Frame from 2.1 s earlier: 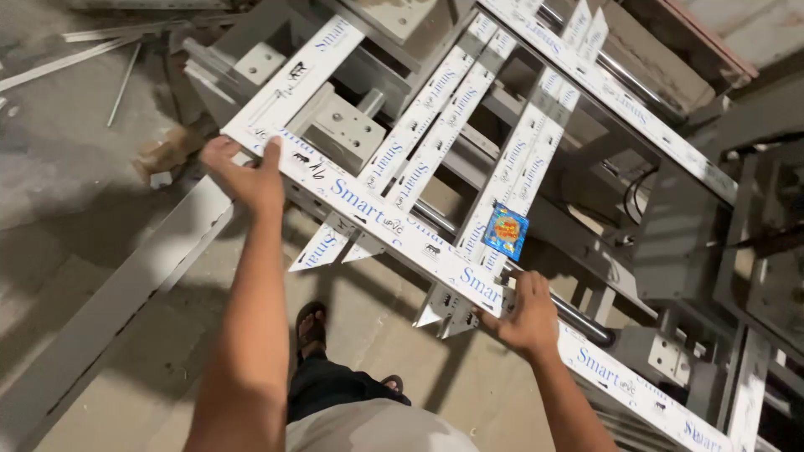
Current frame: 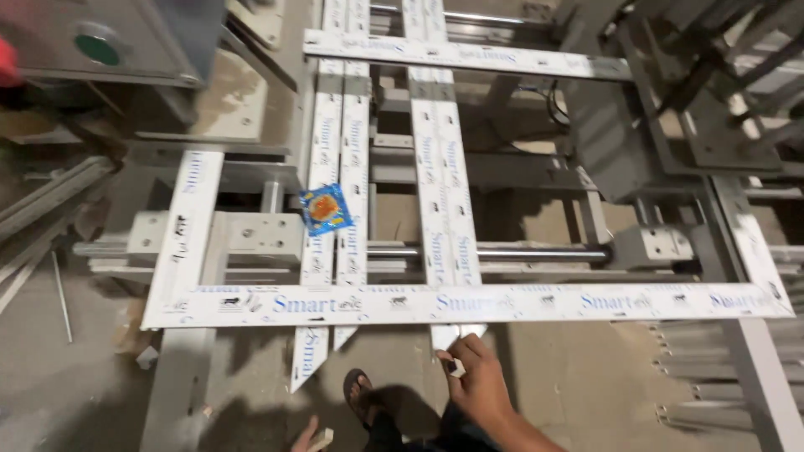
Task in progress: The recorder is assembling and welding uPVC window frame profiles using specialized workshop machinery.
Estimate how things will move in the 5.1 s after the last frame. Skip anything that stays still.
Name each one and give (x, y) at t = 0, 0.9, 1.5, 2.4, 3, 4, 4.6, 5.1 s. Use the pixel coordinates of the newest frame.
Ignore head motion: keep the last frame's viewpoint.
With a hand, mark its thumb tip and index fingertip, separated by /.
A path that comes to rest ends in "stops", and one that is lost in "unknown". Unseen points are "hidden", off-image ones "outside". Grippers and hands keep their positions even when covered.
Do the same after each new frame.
long white uPVC profile: (455, 188) (507, 213) (535, 243) (544, 245) (552, 256) (551, 267) (552, 261) (551, 254)
small cream insert block: (456, 368) (550, 385) (607, 396) (589, 384) (580, 384) (573, 391) (568, 393) hidden
small cream insert block: hidden (475, 425) (501, 417) (541, 404) (539, 407) (543, 414) (544, 416) (551, 418)
right hand: (453, 364)/(449, 352) (517, 347)/(512, 355) (599, 404)/(594, 390) (582, 402)/(585, 370) (577, 411)/(577, 378) (580, 403)/(572, 373) (577, 412)/(567, 375) (573, 379)/(560, 377)

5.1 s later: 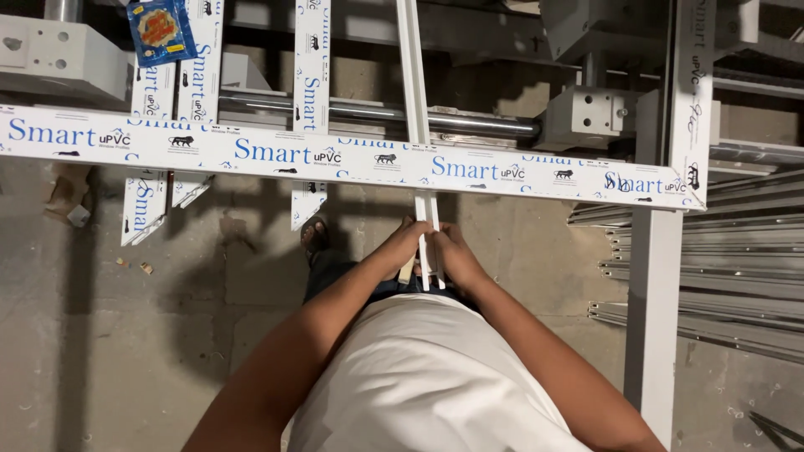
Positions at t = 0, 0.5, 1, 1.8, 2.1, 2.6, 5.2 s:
long white uPVC profile: (413, 82) (411, 84) (417, 92) (432, 92) (425, 90) (423, 85) (442, 224)
small cream insert block: (407, 270) (409, 267) (411, 273) (411, 274) (414, 273) (410, 273) (404, 238)
left hand: (428, 226)/(437, 228) (426, 212)/(433, 223) (431, 213)/(434, 223) (436, 218)/(434, 233) (434, 226)/(432, 230) (435, 234)/(436, 229) (445, 195)/(433, 211)
right hand: (433, 232)/(426, 232) (427, 226)/(417, 233) (436, 223)/(423, 233) (440, 246)/(438, 224) (429, 279)/(434, 224) (436, 279)/(439, 233) unknown

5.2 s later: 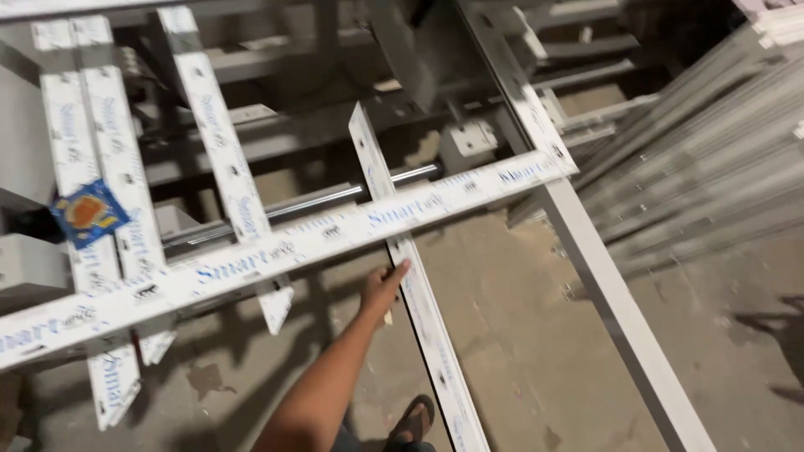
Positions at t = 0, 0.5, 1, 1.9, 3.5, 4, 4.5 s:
long white uPVC profile: (415, 289) (459, 433) outside outside outside outside outside
small cream insert block: (388, 316) (429, 442) outside outside outside outside hidden
left hand: (407, 264)/(402, 281) (455, 395)/(448, 407) outside outside unknown

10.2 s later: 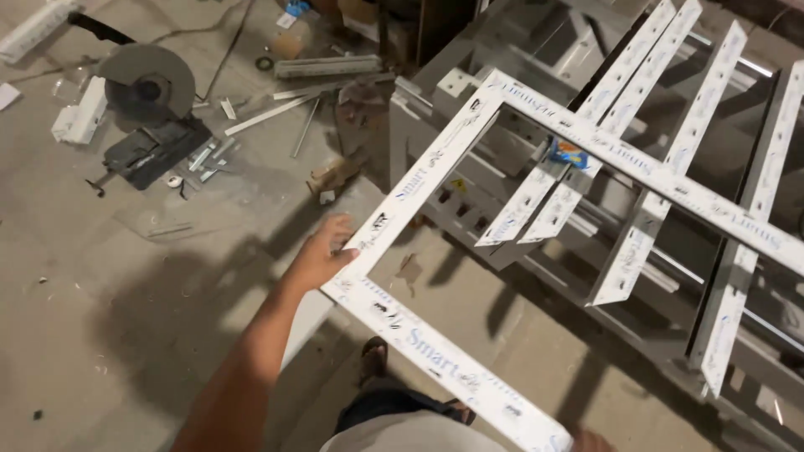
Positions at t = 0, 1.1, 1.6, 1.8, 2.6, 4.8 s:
welded white uPVC window frame: (534, 428) (515, 386) (572, 133) (598, 127) (611, 145) (645, 162)
left hand: (361, 258)/(351, 220) (308, 220)/(302, 227) (420, 136)/(416, 124) (455, 111)/(447, 89) (464, 74)/(446, 83) (327, 50)/(312, 71)
right hand: (524, 441)/(547, 396) (329, 302)/(370, 245) (367, 180)/(405, 151) (374, 178)/(410, 142) (405, 190)/(410, 172) unknown

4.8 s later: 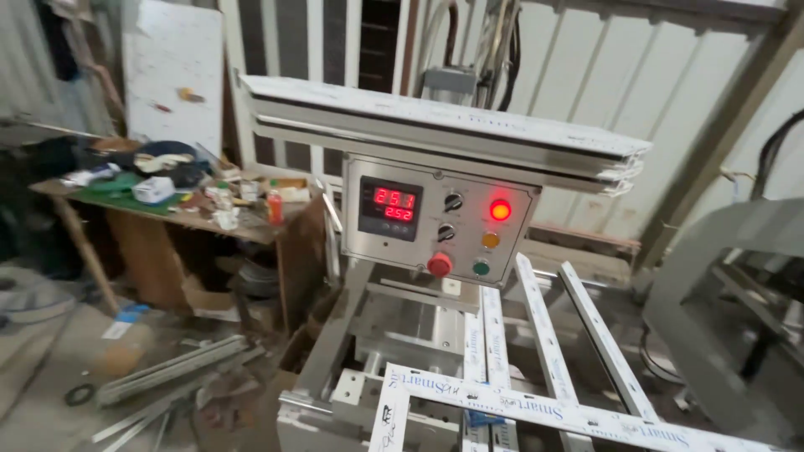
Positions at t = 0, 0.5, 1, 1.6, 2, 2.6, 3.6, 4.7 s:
short mitred white uPVC profile: (446, 122) (443, 110) (431, 118) outside outside outside outside outside

